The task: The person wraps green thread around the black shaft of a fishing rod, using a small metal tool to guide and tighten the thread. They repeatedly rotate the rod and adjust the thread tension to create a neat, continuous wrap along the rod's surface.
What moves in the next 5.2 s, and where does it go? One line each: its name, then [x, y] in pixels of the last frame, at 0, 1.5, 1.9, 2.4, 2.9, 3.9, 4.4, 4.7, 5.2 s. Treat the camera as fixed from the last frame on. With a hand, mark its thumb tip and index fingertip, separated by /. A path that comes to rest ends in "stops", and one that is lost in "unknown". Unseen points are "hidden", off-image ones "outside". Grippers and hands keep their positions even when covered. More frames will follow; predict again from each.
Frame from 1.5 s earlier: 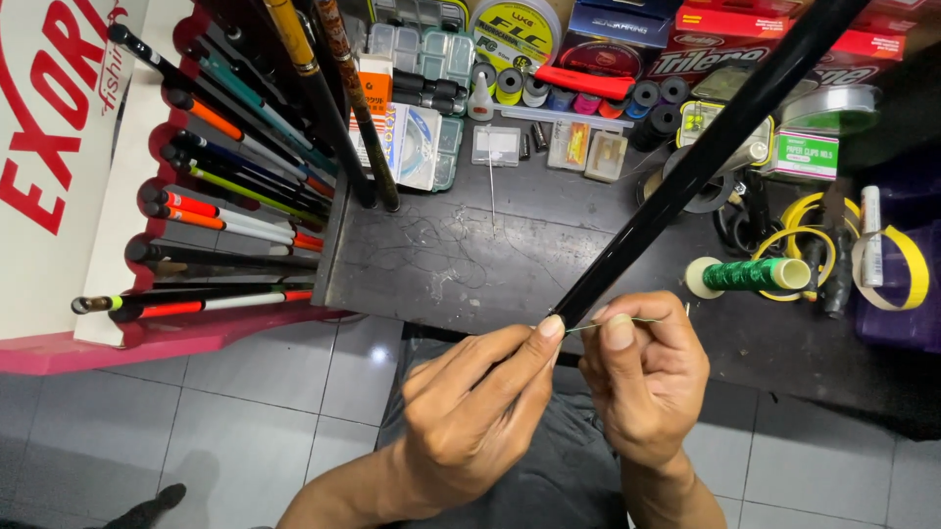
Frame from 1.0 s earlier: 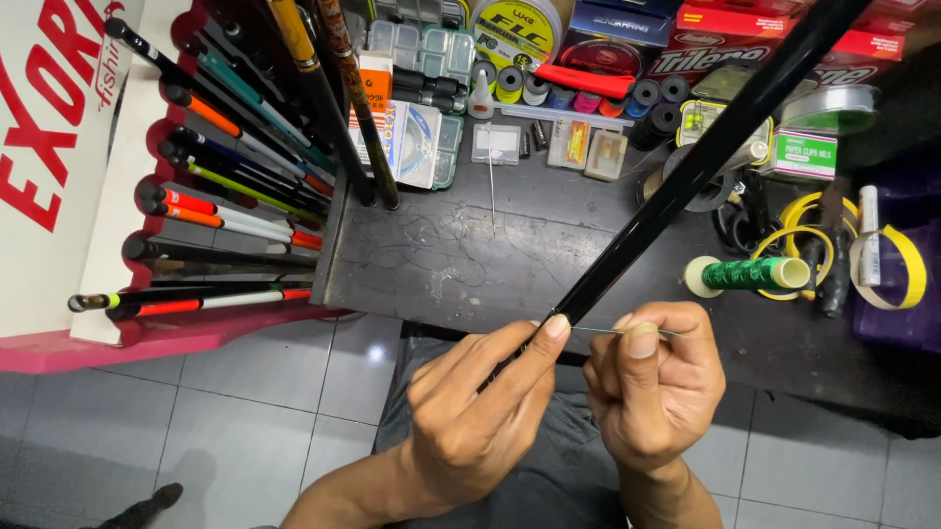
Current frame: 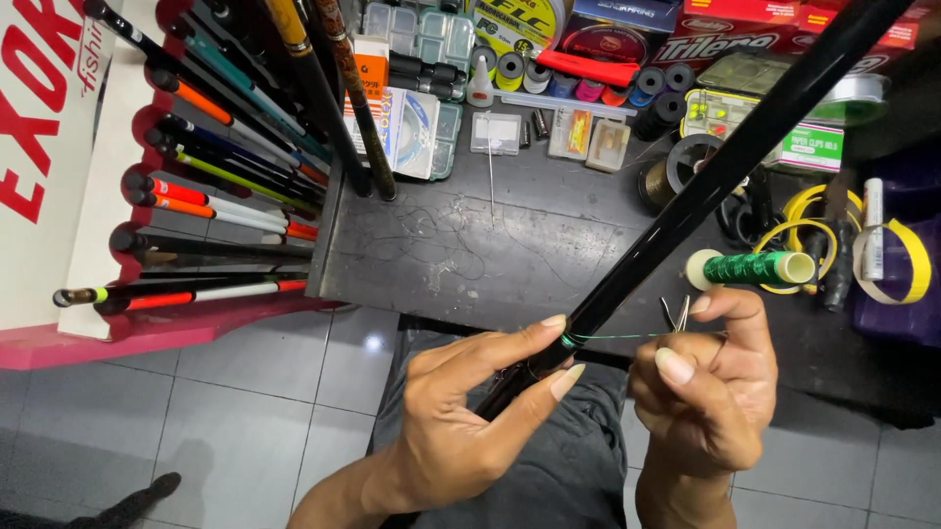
black fishing rod: [709, 188] [701, 185] [717, 194] [719, 201] [727, 207] [673, 183] [636, 175] [656, 173] [686, 169]
metal nail clipper: [676, 314] [676, 314] [676, 314] [676, 314] [676, 314] [676, 314] [682, 312] [650, 305] [616, 326]
strand of green thread: [617, 336] [623, 301] [629, 306] [629, 307] [638, 303] [598, 279] [554, 275] hidden hidden
left hand: [571, 376]/[557, 326] [585, 379]/[547, 337] [582, 383]/[561, 352] [586, 389]/[568, 349] [588, 382]/[597, 359] [580, 324]/[564, 354] [548, 307]/[540, 318] [556, 303]/[547, 309] [569, 300]/[550, 293]
right hand: [676, 361]/[699, 320] [657, 371]/[649, 267] [661, 370]/[656, 271] [641, 367]/[630, 264] [631, 362]/[617, 263] [624, 331]/[601, 315] [666, 308]/[689, 304] [659, 311]/[654, 319] [614, 365]/[677, 340]

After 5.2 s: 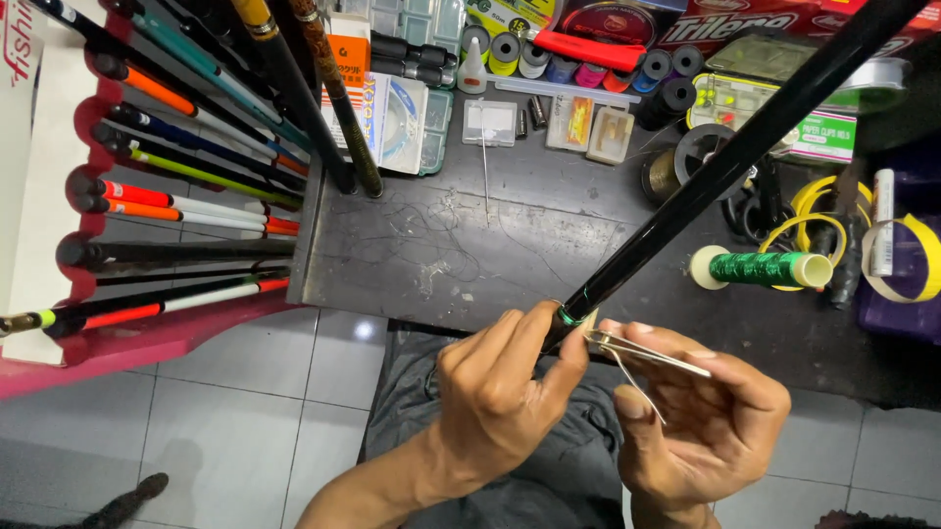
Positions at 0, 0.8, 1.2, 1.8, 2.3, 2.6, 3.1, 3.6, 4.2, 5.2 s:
black fishing rod: [716, 178] [719, 178] [719, 178] [719, 176] [720, 178] [649, 176] [483, 186] [548, 182] [701, 206] [679, 231]
metal nail clipper: [635, 357] [632, 356] [633, 354] [629, 355] [634, 357] [705, 308] [632, 301] stops
spool of metallic green thread: [759, 269] [759, 269] [759, 269] [759, 269] [759, 269] [759, 269] [759, 269] [747, 230] [750, 217] [750, 217]
left hand: [580, 324]/[558, 315] [586, 325]/[561, 304] [586, 323]/[562, 307] [585, 323]/[565, 303] [589, 324]/[564, 313] [541, 326]/[529, 319] [446, 364]/[441, 365] [482, 371]/[481, 381] [565, 382]/[557, 399] [574, 384]/[559, 406]
right hand: [631, 396]/[700, 368] [605, 381]/[700, 379] [608, 387]/[702, 385] [613, 387]/[691, 377] [634, 375]/[699, 371] [692, 316]/[750, 287] [719, 285]/[759, 313] [715, 233]/[746, 237] [668, 386]/[567, 268] [581, 411]/[526, 330]

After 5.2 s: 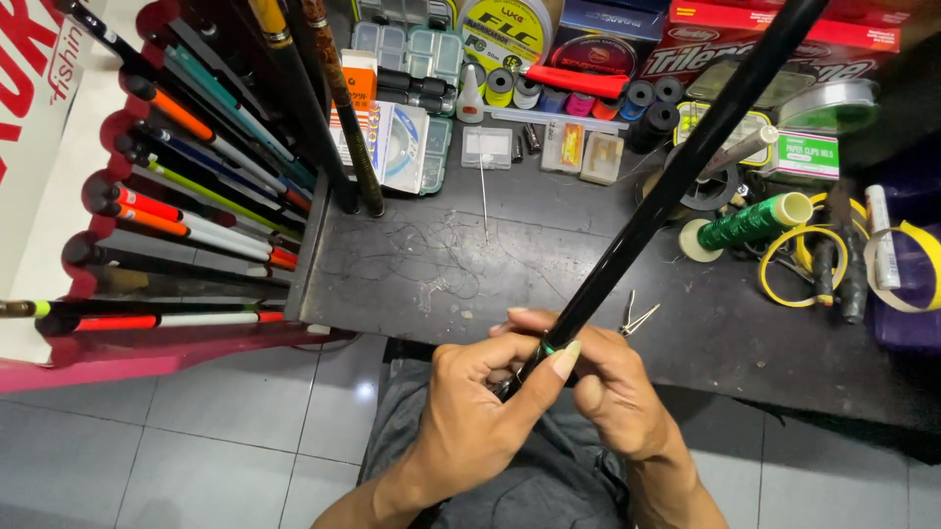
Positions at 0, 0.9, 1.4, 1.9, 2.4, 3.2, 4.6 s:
black fishing rod: [665, 194] [643, 178] [649, 167] [627, 163] [599, 278] [607, 327] [720, 404]
left hand: [570, 358]/[558, 388] [570, 345]/[533, 277] [545, 332]/[528, 303] [531, 322]/[520, 296] [511, 373]/[508, 351] [530, 402]/[527, 383] [624, 459]/[639, 438]
right hand: [579, 381]/[521, 315] [618, 339]/[606, 350] [620, 338]/[610, 351] [623, 341]/[618, 351] [597, 282]/[597, 281] [410, 255]/[421, 259] [759, 321]/[762, 329]

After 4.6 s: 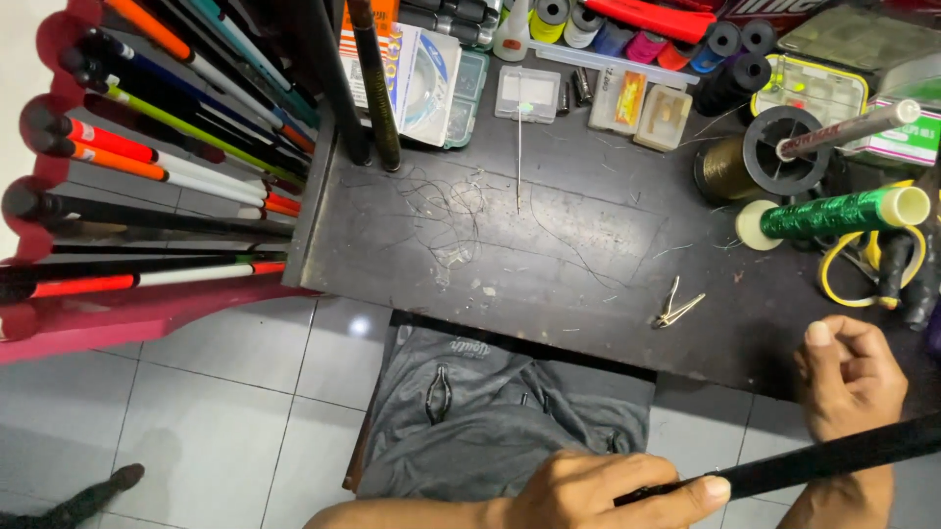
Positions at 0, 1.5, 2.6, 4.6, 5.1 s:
black fishing rod: [823, 460] [806, 464] [745, 444] [813, 479] [812, 452]
left hand: [687, 499]/[715, 486] [670, 504]/[700, 487] [622, 478]/[658, 464] [685, 523]/[718, 497] [682, 482]/[712, 481]

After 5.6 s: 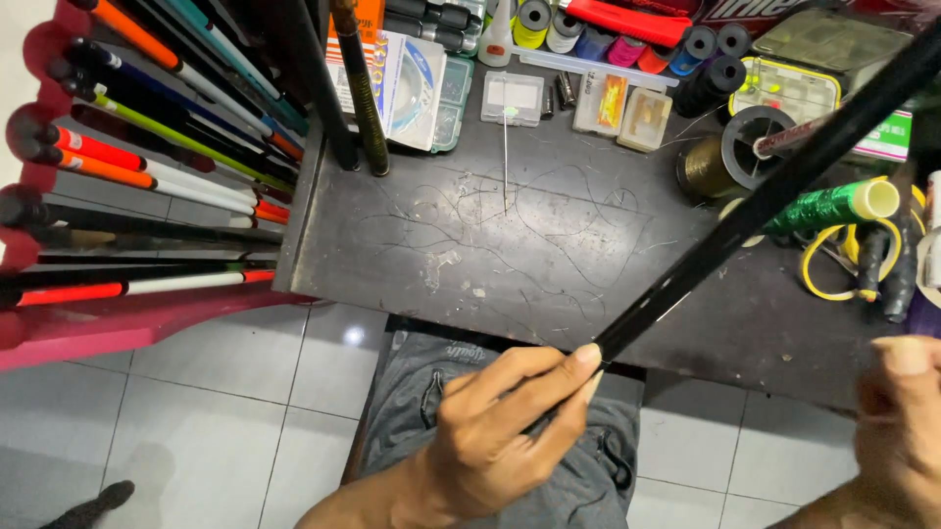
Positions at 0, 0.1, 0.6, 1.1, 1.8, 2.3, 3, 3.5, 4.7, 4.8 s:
black fishing rod: [743, 223] [724, 201] [702, 163] [686, 155] [798, 218] [755, 190] [766, 217] [764, 222] [798, 236] [790, 235]
left hand: [593, 374]/[591, 350] [578, 363]/[578, 338] [567, 331]/[564, 305] [560, 327]/[554, 299] [636, 381]/[634, 343] [613, 368]/[602, 325] [607, 392]/[614, 338] [605, 370]/[618, 343] [612, 382]/[642, 360] [611, 379]/[636, 356]
right hand: [911, 349]/[873, 367] [860, 335]/[846, 334] [782, 313]/[764, 315] [728, 306]/[717, 312] [629, 260]/[616, 275] [611, 350]/[610, 371] [632, 372]/[627, 379] [664, 346]/[667, 354] [661, 320]/[667, 312] [651, 309]/[665, 307]

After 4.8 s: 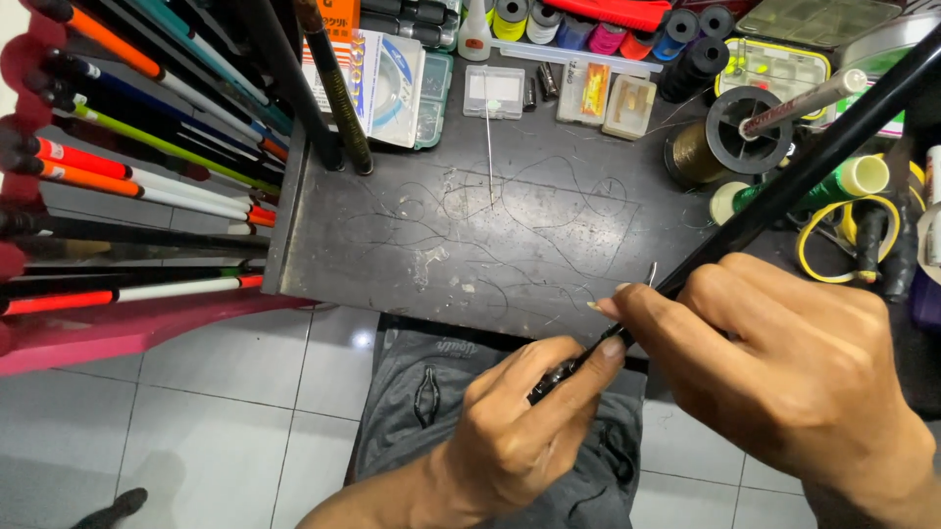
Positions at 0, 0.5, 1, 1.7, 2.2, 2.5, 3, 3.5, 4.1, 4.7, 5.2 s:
black fishing rod: [759, 213] [711, 174] [682, 158] [674, 161] [684, 166] [679, 173] [671, 164] [679, 173] [696, 182] [702, 183] [698, 191]
left hand: [587, 368]/[609, 343] [568, 340]/[579, 311] [550, 328]/[559, 293] [548, 324]/[552, 295] [550, 337]/[552, 305] [568, 351]/[547, 292] [549, 326]/[563, 333] [571, 351]/[558, 331] [552, 332]/[574, 355] [581, 332]/[591, 368] [569, 346]/[570, 387]
right hand: [620, 295]/[634, 292] [632, 337]/[585, 297] [585, 334]/[579, 339] [648, 397]/[623, 375] [660, 358]/[662, 363] [656, 350]/[657, 355] [659, 342]/[658, 344] [654, 345]/[653, 350] [648, 351]/[645, 355] [642, 356]/[642, 360] [626, 309]/[622, 274]

